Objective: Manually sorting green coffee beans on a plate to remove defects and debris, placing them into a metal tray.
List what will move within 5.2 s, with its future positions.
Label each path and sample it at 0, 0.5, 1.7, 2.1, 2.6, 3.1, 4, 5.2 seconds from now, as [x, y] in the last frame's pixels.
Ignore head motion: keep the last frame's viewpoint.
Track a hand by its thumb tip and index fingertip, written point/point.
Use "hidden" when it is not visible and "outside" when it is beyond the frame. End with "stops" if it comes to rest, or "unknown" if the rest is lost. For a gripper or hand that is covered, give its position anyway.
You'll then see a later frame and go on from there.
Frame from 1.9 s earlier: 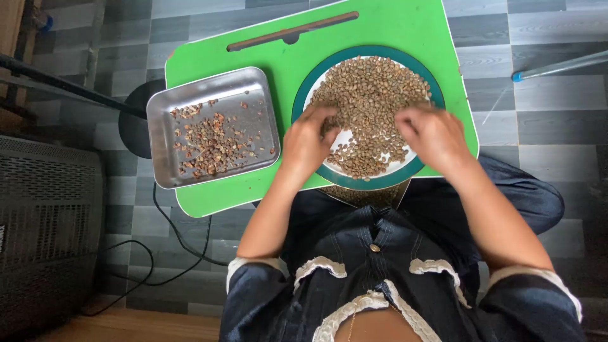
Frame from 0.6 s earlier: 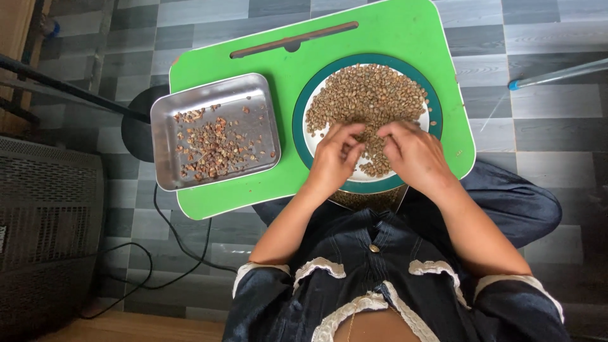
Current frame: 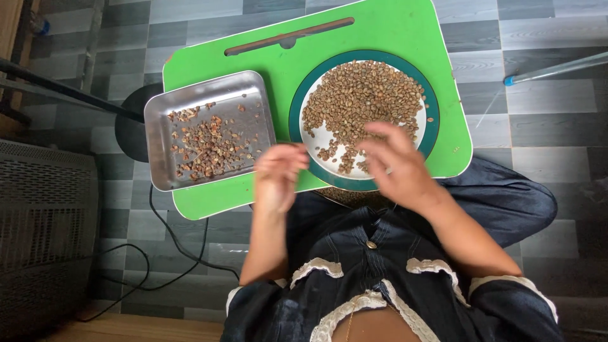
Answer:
left hand: [289, 160]/[296, 151] [250, 136]/[249, 128] [331, 137]/[353, 126] [332, 158]/[331, 124] [322, 130]/[327, 118] [327, 134]/[337, 131] [323, 134]/[334, 132] [326, 142]/[319, 117]
right hand: [371, 156]/[358, 147] [423, 128]/[420, 109] [390, 138]/[375, 108] [413, 154]/[410, 122] [397, 135]/[392, 122] [405, 123]/[400, 117] [355, 138]/[358, 129] [416, 157]/[413, 132]

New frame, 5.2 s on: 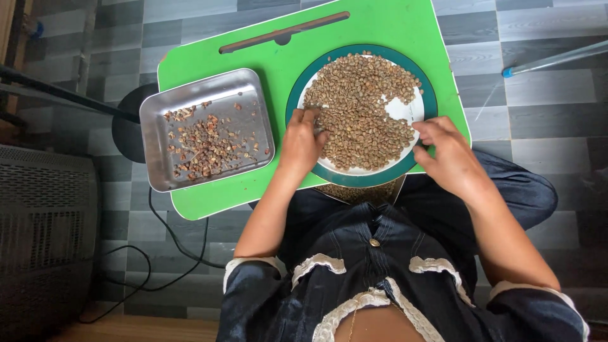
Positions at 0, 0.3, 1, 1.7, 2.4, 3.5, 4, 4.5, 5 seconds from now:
left hand: [326, 138]/[319, 113] [330, 148]/[314, 114] [344, 124]/[355, 99] [304, 113]/[316, 109] [306, 115]/[316, 111] [306, 109]/[316, 97] [306, 112]/[315, 100] [306, 116]/[310, 101] [305, 113]/[310, 98]
right hand: [416, 152]/[414, 126] [393, 161]/[397, 125] [375, 120]/[363, 104] [394, 102]/[385, 87] [425, 98]/[416, 83] [352, 122]/[347, 118] [377, 111]/[377, 105] [285, 130]/[266, 119] [433, 71]/[426, 62]

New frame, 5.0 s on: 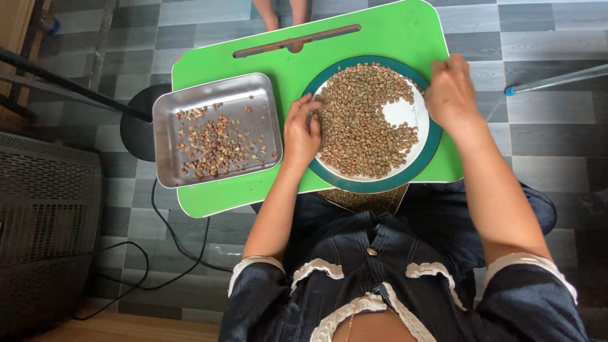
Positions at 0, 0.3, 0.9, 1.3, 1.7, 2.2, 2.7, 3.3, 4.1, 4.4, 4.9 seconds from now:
left hand: [313, 121]/[320, 107] [315, 121]/[321, 107] [320, 121]/[324, 108] [321, 122]/[326, 111] [316, 117]/[326, 111] [317, 119]/[326, 114] [315, 119]/[326, 113] [316, 124]/[321, 118] [347, 120]/[364, 108] [320, 129]/[334, 123] [318, 135]/[336, 127]
right hand: [440, 86]/[434, 76] [416, 97]/[416, 91] [372, 72]/[352, 71] [389, 105]/[379, 111] [420, 98]/[413, 88] [369, 95]/[363, 93] [384, 92]/[383, 90] [307, 122]/[290, 107] [373, 122]/[362, 99] [401, 143]/[383, 128] [381, 119]/[365, 112]

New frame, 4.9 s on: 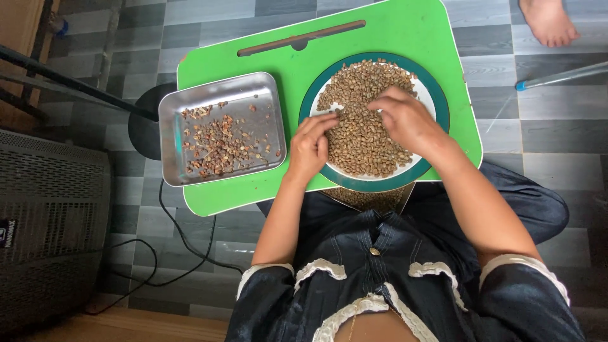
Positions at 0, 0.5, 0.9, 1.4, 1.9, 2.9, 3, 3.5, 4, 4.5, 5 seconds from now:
left hand: [320, 130]/[339, 122] [345, 145]/[354, 138] [349, 148]/[356, 138] [351, 147]/[355, 137] [344, 142]/[348, 134] [323, 127]/[317, 119] [320, 123]/[327, 117] [347, 110]/[360, 97] [321, 118]/[331, 112] [311, 114]/[324, 114] [313, 122]/[320, 112]
right hand: [384, 114]/[369, 107] [399, 118]/[386, 116] [385, 108]/[382, 104] [380, 109]/[379, 109] [371, 111]/[373, 114] [310, 132]/[296, 127] [358, 103]/[340, 96] [381, 117]/[371, 99] [423, 118]/[409, 108] [366, 144]/[365, 132] [424, 92]/[417, 68]

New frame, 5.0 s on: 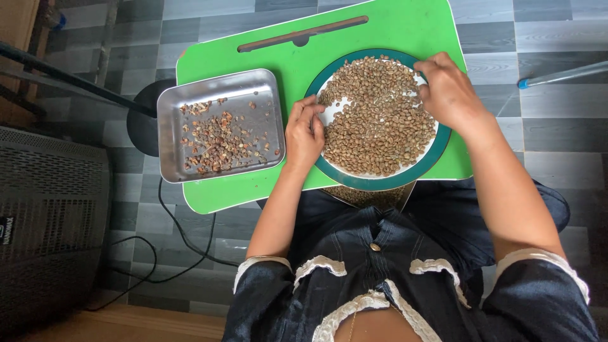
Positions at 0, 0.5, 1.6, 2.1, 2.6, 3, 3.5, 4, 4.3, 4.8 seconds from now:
left hand: [315, 120]/[322, 109] [341, 114]/[342, 94] [314, 110]/[331, 106] [333, 130]/[358, 116] [353, 132]/[359, 121] [356, 135]/[359, 121] [354, 132]/[357, 122] [353, 130]/[353, 122] [342, 122]/[343, 112] [330, 118]/[334, 99]
right hand: [427, 90]/[420, 67] [400, 98]/[386, 93] [410, 126]/[392, 117] [396, 121]/[378, 126] [385, 101]/[377, 104] [381, 98]/[372, 97] [365, 102]/[365, 101] [349, 88]/[349, 91] [264, 126]/[264, 125] [381, 88]/[356, 74]

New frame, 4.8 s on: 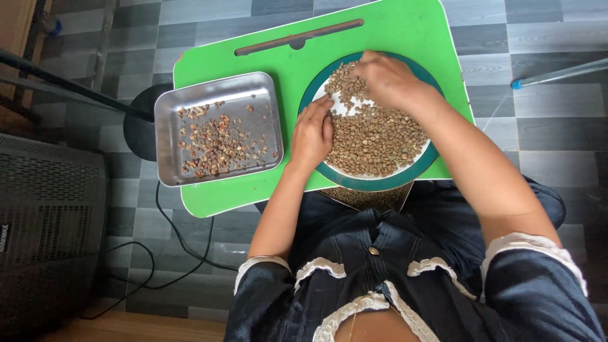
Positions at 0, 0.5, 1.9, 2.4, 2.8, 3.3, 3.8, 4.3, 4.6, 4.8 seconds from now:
left hand: [327, 121]/[331, 102] [329, 122]/[334, 104] [317, 121]/[318, 95] [318, 117]/[323, 107] [328, 95]/[332, 61] [353, 97]/[354, 80] [318, 118]/[331, 106] [312, 111]/[327, 103] stops
right hand: [377, 90]/[353, 77] [418, 82]/[400, 79] [318, 97]/[326, 94] [320, 90]/[309, 86] [413, 73]/[379, 47] [372, 95]/[364, 78] [414, 99]/[400, 86] [336, 110]/[343, 91] [356, 116]/[347, 115] [368, 114]/[354, 111]

